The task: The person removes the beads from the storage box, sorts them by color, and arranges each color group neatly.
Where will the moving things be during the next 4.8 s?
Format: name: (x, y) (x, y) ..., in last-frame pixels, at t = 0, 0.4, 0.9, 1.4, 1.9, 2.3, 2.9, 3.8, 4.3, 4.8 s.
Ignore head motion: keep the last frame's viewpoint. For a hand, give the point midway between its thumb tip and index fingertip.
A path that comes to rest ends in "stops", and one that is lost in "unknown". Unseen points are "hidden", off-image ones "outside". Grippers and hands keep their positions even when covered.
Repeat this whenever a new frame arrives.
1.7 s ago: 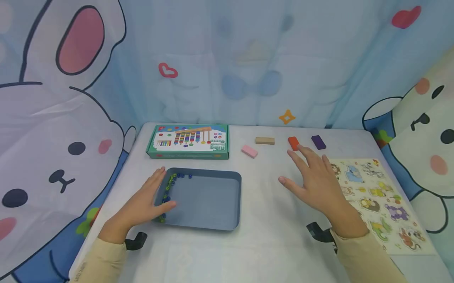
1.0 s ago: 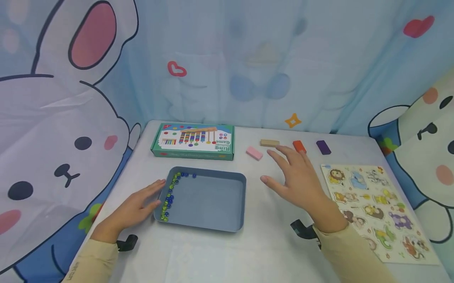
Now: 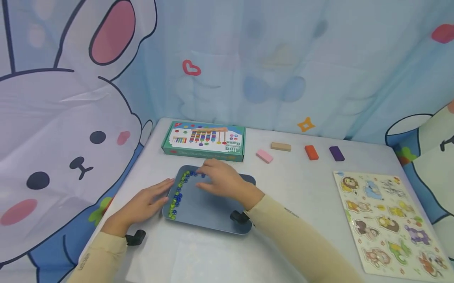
blue glass bead: hidden hidden hidden hidden (180, 197) (185, 189) (202, 174) (245, 167) (265, 174) (270, 185)
right hand: (203, 181) (191, 192) (187, 197) (186, 201) (187, 200) (193, 191) (210, 177) (252, 170) (273, 177) (279, 188)

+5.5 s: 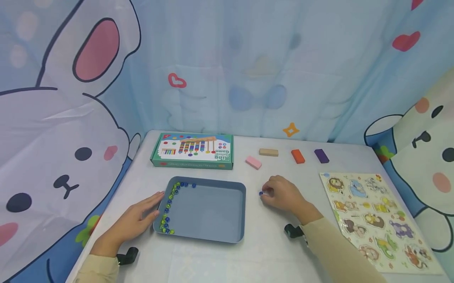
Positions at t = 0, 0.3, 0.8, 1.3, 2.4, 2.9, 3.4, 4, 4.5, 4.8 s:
blue glass bead: hidden hidden hidden hidden hidden hidden (176, 194) (185, 190) (209, 178) (228, 173)
right hand: (269, 195) (269, 190) (257, 178) (222, 174) (185, 191) (182, 194) (183, 197) (192, 191) (215, 179) (235, 175)

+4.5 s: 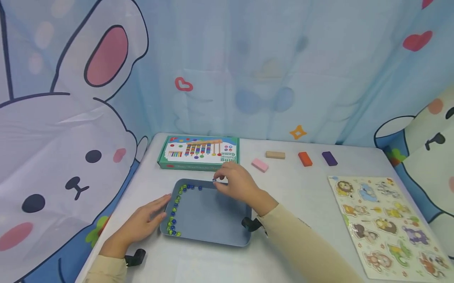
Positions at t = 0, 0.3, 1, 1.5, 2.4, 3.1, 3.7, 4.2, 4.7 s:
blue glass bead: (214, 180) (233, 176) (266, 183) (271, 193) (273, 196) stops
right hand: (221, 182) (240, 177) (272, 184) (280, 194) (281, 194) (264, 180) (217, 183) (193, 195) (183, 204)

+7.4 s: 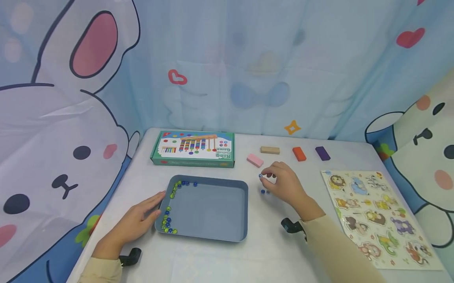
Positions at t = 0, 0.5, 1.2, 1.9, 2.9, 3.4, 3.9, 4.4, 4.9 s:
blue glass bead: (260, 176) (272, 188) (273, 192) stops
green glass bead: hidden hidden hidden hidden hidden hidden (166, 211) (173, 207) (181, 193)
right hand: (267, 178) (281, 190) (282, 194) (275, 182) (195, 193) (176, 208) (173, 213) (179, 209) (188, 196)

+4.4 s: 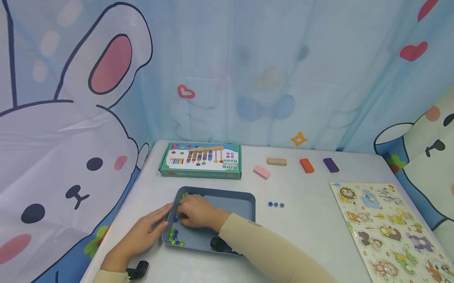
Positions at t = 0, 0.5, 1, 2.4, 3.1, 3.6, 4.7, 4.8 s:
green glass bead: (179, 218) (188, 203) (219, 195) (272, 220) stops
right hand: (186, 220) (195, 206) (224, 197) (276, 222) (282, 210) (264, 198) (186, 220) (184, 223)

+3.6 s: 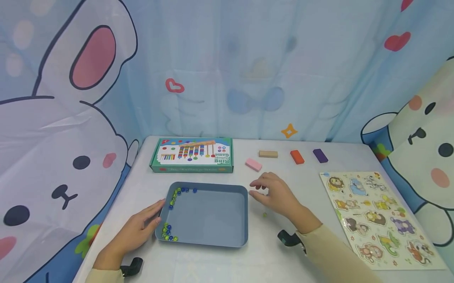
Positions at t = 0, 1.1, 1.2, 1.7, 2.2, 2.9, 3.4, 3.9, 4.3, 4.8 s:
green glass bead: hidden hidden hidden hidden (167, 223) (168, 221) (174, 213) (192, 197) (220, 187) (257, 190)
right hand: (256, 191) (179, 216) (177, 219) (175, 224) (176, 225) (175, 224) (179, 215) (197, 199) (225, 190) (260, 193)

